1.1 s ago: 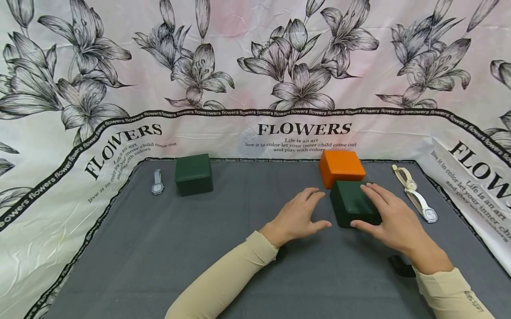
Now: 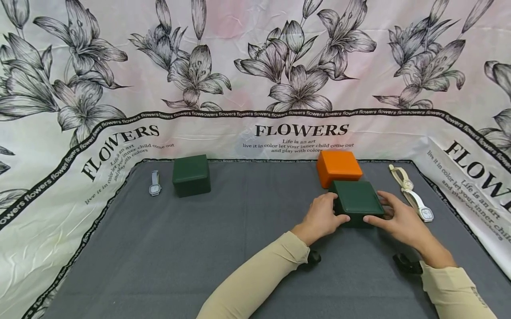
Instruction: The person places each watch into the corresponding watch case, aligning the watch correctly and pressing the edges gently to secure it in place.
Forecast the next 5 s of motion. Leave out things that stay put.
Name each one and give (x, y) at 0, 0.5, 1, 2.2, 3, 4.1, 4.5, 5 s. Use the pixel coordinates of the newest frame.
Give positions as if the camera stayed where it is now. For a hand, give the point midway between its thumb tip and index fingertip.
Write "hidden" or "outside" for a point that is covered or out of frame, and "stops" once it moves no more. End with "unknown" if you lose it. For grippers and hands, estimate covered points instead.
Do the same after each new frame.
dark green watch case: (357, 204) (355, 204) (344, 205) (305, 203) (282, 202) (276, 202) stops
left hand: (346, 205) (343, 206) (332, 207) (294, 204) (271, 204) (264, 213) stops
right hand: (373, 203) (370, 205) (357, 206) (317, 203) (294, 204) (289, 207) stops

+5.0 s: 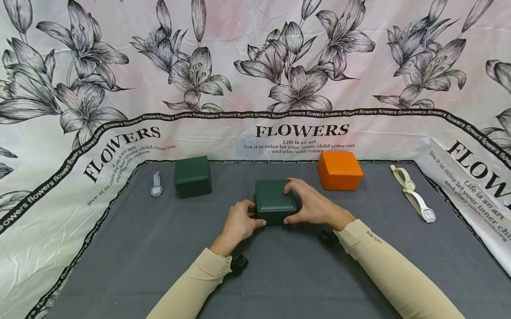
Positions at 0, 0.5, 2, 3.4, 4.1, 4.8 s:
left hand: (266, 213) (264, 212) (265, 210) (265, 209) (272, 203) (277, 204)
right hand: (288, 207) (287, 200) (286, 193) (288, 161) (332, 189) (396, 194)

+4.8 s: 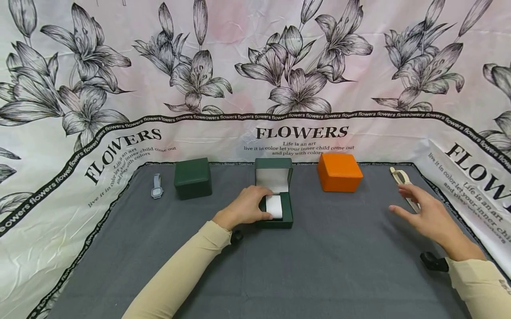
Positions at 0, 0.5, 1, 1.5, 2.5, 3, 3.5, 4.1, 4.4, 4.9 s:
white watch with square silver face: (416, 206) (416, 206) (420, 207) (420, 207) (402, 206) (359, 199) (312, 198) (292, 196) (291, 200) (288, 202)
right hand: (396, 195) (419, 198) (421, 205) (423, 211) (412, 211) (370, 204) (325, 201) (304, 202) (303, 205) (299, 208)

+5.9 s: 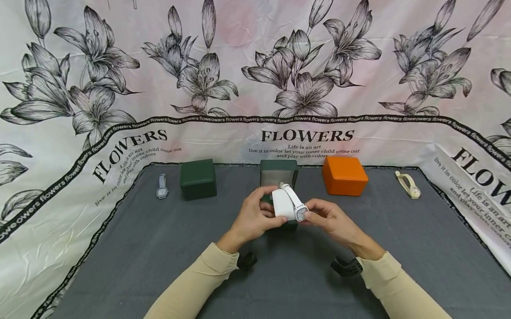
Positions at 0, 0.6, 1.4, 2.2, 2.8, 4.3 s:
white watch with square silver face: (297, 206) (297, 208) (298, 212) (295, 202) (290, 201) (293, 219)

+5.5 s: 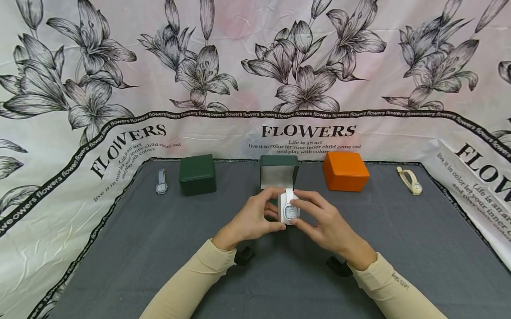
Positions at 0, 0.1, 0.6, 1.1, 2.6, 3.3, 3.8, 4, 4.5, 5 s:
dark green watch case: (279, 189) (279, 189) (279, 189) (279, 189) (279, 189) (279, 189) (279, 189) (280, 195) (279, 195) (281, 200)
white watch cushion: (287, 208) (288, 208) (288, 209) (289, 210) (279, 203) (279, 206) stops
white watch with square silver face: (291, 209) (291, 208) (292, 208) (293, 208) (279, 200) (279, 202) stops
left hand: (289, 208) (290, 208) (290, 208) (291, 209) (282, 201) (282, 204) (279, 203) (272, 204) (271, 208) (270, 209)
right hand: (294, 211) (295, 210) (294, 209) (296, 208) (287, 202) (287, 204) (288, 202) (297, 180) (294, 160) (296, 182)

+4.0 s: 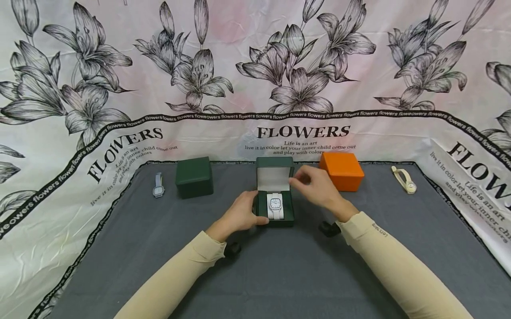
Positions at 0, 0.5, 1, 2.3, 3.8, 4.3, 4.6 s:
dark green watch case: (275, 195) (274, 195) (276, 200) (276, 202) (271, 171) stops
left hand: (268, 204) (267, 209) (266, 209) (265, 207) (262, 173) (292, 176) (316, 181)
right hand: (292, 180) (289, 161) (292, 182) (293, 206) (291, 173) (330, 177) (353, 172)

